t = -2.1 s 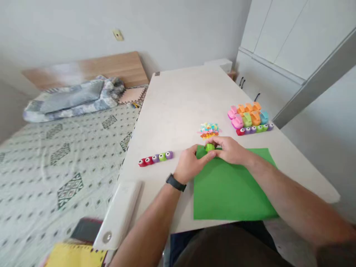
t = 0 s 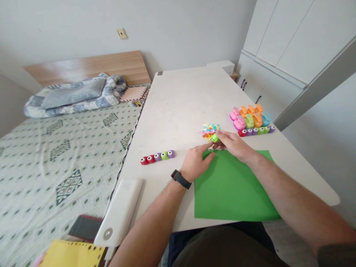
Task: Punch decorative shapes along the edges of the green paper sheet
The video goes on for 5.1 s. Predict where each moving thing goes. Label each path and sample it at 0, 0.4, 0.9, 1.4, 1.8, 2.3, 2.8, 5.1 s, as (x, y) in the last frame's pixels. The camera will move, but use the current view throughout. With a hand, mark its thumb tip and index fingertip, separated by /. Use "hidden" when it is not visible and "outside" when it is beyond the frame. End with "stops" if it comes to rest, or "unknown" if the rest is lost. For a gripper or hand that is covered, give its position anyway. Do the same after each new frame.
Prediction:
green paper sheet: (234, 184) (234, 184) (236, 186) (237, 190) (238, 191) (239, 193) (239, 192) hidden
small green craft punch: (214, 138) (216, 137) (233, 131) (249, 141) (243, 139) stops
small red craft punch: (144, 160) (144, 160) (144, 160) (144, 160) (144, 160) (144, 160) (144, 160) (150, 139)
left hand: (214, 154)/(216, 143) (212, 152)/(211, 143) (209, 152)/(209, 147) (210, 153)/(210, 148) stops
right hand: (217, 132)/(212, 140) (219, 131)/(214, 137) (231, 135)/(233, 126) (250, 144)/(249, 139) (241, 141)/(246, 135) (232, 136)/(237, 129) (242, 141)/(249, 139) (150, 143)/(153, 139)

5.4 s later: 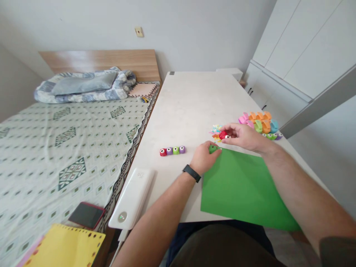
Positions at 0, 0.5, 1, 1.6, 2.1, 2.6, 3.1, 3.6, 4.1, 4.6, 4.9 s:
small red craft punch: (224, 135) (227, 148) (227, 148) (227, 148) (227, 149) (226, 150) (226, 151) (225, 151) (226, 150) (229, 145) (229, 143)
left hand: (220, 150)/(218, 148) (221, 148)/(218, 148) (222, 148)/(219, 149) (222, 148)/(219, 149) (224, 149)/(220, 151) (231, 157)/(220, 149) (230, 158)/(223, 153) (230, 157)/(222, 153) (230, 157)/(221, 151) (224, 156)/(220, 151) (223, 155)/(220, 151)
right hand: (221, 142)/(219, 133) (226, 155)/(221, 145) (226, 154)/(218, 146) (228, 154)/(220, 148) (225, 155)/(222, 150) (226, 157)/(221, 151) (226, 157)/(222, 152) (225, 157)/(221, 153) (226, 156)/(222, 150) (228, 149)/(225, 146) (229, 143)/(226, 145)

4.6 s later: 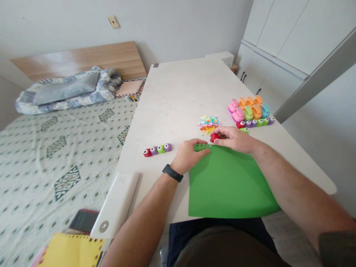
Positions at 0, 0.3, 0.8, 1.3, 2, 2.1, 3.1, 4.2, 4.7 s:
small red craft punch: (215, 137) (214, 135) (214, 134) (213, 135) (215, 130) (214, 131) (258, 124) (253, 128) (251, 130)
right hand: (214, 142)/(211, 139) (213, 136)/(212, 137) (214, 127)/(212, 137) (214, 128)/(211, 136) (215, 128)/(213, 131) (214, 132)/(211, 131) (255, 129)/(255, 123) (205, 129)/(204, 124) (144, 156)/(147, 149)

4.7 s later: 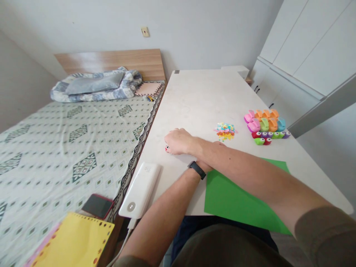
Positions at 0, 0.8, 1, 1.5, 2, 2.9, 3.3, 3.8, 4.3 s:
small red craft punch: (167, 148) (230, 137) (231, 141) (231, 142) (231, 146) stops
right hand: (167, 150)/(169, 144) (229, 142)/(226, 134) (232, 147)/(227, 140) (233, 148)/(227, 140) (232, 151)/(227, 142) (233, 151)/(225, 143) (231, 151)/(227, 146) stops

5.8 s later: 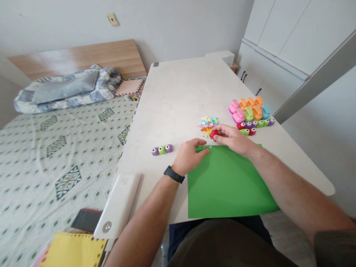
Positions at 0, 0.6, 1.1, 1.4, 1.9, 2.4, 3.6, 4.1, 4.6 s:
small red craft punch: (214, 134) (213, 135) (213, 135) (214, 134) (223, 120) (264, 124) hidden (259, 131) (259, 131)
small purple craft punch: (155, 151) (155, 151) (155, 151) (155, 151) (155, 151) (155, 151) (155, 151) (154, 151) (168, 130)
right hand: (213, 137)/(211, 134) (213, 130)/(212, 137) (213, 130)/(212, 137) (214, 129)/(211, 136) (223, 124)/(221, 117) (264, 127)/(263, 122) (214, 129)/(214, 123) (152, 155)/(155, 149) (165, 134)/(168, 129)

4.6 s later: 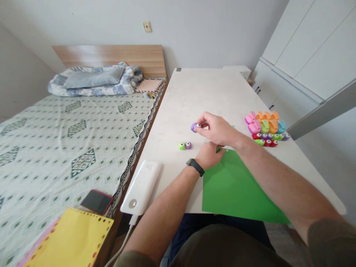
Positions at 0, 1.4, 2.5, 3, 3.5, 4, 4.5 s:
green paper sheet: (240, 187) (244, 183) stops
small purple craft punch: (195, 128) (233, 149) (232, 149) stops
left hand: (224, 150)/(225, 148) (226, 149)/(227, 145) (227, 150)/(228, 145) (227, 150)/(229, 145) (235, 153)/(231, 140) (238, 161)/(232, 149) (239, 160)/(232, 151)
right hand: (195, 130)/(196, 126) (234, 155)/(227, 147) (233, 156)/(229, 149) (233, 156)/(229, 150) (232, 157)/(229, 151) stops

